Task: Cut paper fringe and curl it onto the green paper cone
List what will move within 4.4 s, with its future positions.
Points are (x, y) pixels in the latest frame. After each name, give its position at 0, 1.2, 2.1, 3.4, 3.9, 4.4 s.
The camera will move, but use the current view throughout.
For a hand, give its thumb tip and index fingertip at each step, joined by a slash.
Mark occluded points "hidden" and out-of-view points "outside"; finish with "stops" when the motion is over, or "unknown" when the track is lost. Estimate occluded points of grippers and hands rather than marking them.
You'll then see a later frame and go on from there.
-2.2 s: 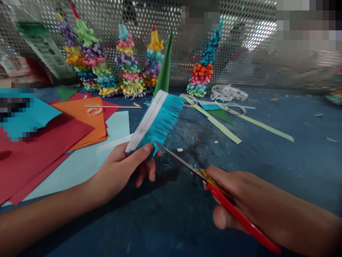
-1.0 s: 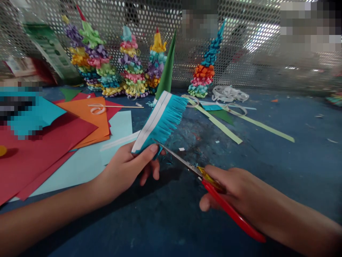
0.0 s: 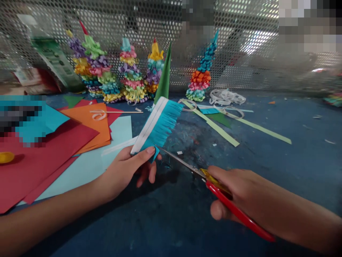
red and yellow handled scissors: (207, 180) (199, 179) (207, 184) (199, 177) (203, 176) (207, 191)
left hand: (160, 148)/(160, 160) (161, 151)/(159, 163) (163, 148)/(158, 161) (164, 151)/(160, 164) (164, 151)/(161, 166) (156, 148)/(157, 173)
right hand: (208, 203)/(217, 200) (197, 194)/(210, 199) (207, 212)/(216, 204) (194, 185)/(208, 194) (199, 188)/(211, 194) (202, 210)/(217, 210)

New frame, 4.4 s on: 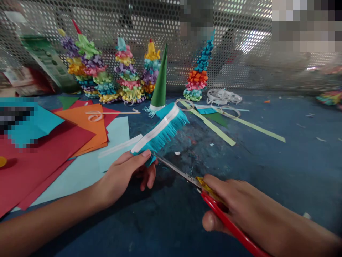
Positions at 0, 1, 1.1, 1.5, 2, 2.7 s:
red and yellow handled scissors: (204, 191) (252, 157) (253, 158) (262, 167) stops
blue fringed paper strip with white tape: (163, 131) (134, 140) (131, 141) (156, 147) (186, 186) (183, 152)
right hand: (199, 210)/(213, 210) (258, 161)/(256, 162) (255, 152)/(251, 153) (180, 140)/(166, 118) (227, 177)/(228, 180) (216, 118)/(217, 117)

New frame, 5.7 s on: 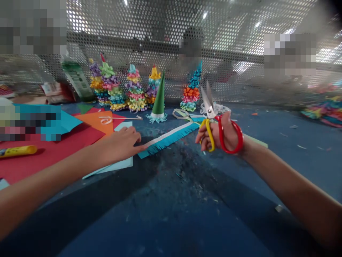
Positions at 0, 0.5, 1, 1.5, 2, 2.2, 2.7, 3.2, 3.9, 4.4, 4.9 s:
red and yellow handled scissors: (213, 120) (204, 139) (192, 171) (193, 148) (195, 142) (190, 142) (190, 175) (189, 177) (188, 176) (188, 175) (188, 178)
blue fringed paper strip with white tape: (168, 138) (169, 137) (162, 139) (169, 146) (168, 142) (163, 136) (150, 128) (157, 134) stops
left hand: (149, 146)/(141, 146) (154, 148)/(138, 154) (150, 144)/(147, 142) (169, 158)/(159, 150) (175, 163)/(167, 167) (165, 151)/(160, 169) (150, 139)/(151, 159) (159, 149)/(156, 167) (156, 143)/(146, 167) (155, 144)/(158, 161) (152, 143)/(152, 166)
right hand: (222, 111)/(205, 133) (210, 138)/(201, 159) (193, 180)/(191, 195) (166, 167)/(168, 166) (167, 155)/(172, 156) (183, 143)/(179, 160) (181, 182)/(192, 192) (176, 188)/(190, 195) (177, 179)/(185, 195) (179, 182)/(190, 194) (173, 196)/(188, 195)

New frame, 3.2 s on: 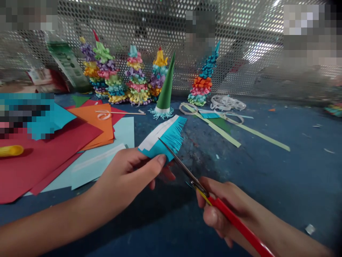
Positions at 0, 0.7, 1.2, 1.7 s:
left hand: (169, 160)/(166, 183) (165, 150)/(152, 183) (164, 151)/(167, 174) (160, 150)/(159, 176)
right hand: (193, 216)/(208, 217) (191, 196)/(201, 216) (199, 210)/(209, 217) (189, 226)/(205, 216)

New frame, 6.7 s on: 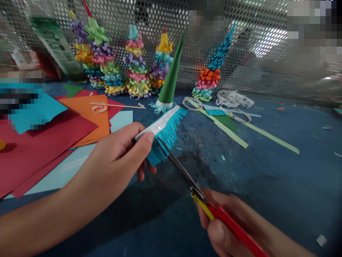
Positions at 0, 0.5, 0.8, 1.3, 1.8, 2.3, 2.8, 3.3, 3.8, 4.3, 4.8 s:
red and yellow handled scissors: (206, 203) (206, 201) (207, 200) (212, 208) (211, 205) (209, 205) (216, 208) (211, 208) (212, 211) (217, 208) (215, 209)
blue fringed paper strip with white tape: (164, 131) (163, 132) (163, 130) (157, 123) (165, 134) (166, 134) (163, 129) (166, 131) (164, 130) (156, 123) (157, 124)
left hand: (155, 135)/(148, 153) (154, 135)/(144, 155) (153, 141)/(145, 161) (143, 133)/(131, 158) (154, 144)/(139, 172) (154, 146)/(140, 176) (150, 139)/(138, 171) (153, 144)/(140, 172) (149, 138)/(138, 169) (139, 130)/(125, 152) (139, 135)/(123, 157)

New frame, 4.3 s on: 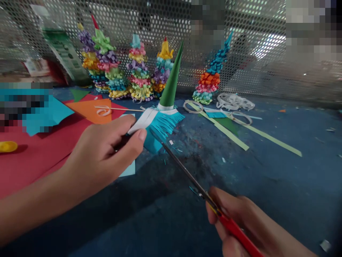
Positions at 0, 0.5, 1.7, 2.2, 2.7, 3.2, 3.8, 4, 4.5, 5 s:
red and yellow handled scissors: (215, 208) (214, 209) (210, 206) (209, 204) (211, 207) (209, 206) (209, 204) (209, 203) (210, 212) (211, 211)
blue fringed paper strip with white tape: (157, 126) (158, 127) (164, 133) (165, 132) (163, 130) (164, 131) (164, 131) (164, 130) (158, 127) (161, 128)
left hand: (141, 133)/(128, 153) (141, 137)/(126, 157) (151, 145)/(137, 166) (152, 140)/(138, 162) (148, 139)/(133, 160) (148, 143)/(135, 161) (150, 141)/(135, 161) (149, 141)/(135, 160) (142, 136)/(127, 155) (146, 140)/(130, 158)
right hand: (214, 242)/(215, 232) (206, 239)/(211, 232) (193, 238)/(210, 229) (197, 219)/(209, 227) (198, 247)/(209, 227) (206, 247)/(207, 228) (197, 205)/(207, 227) (197, 203)/(207, 225) (199, 254)/(208, 234) (212, 256)/(212, 238)

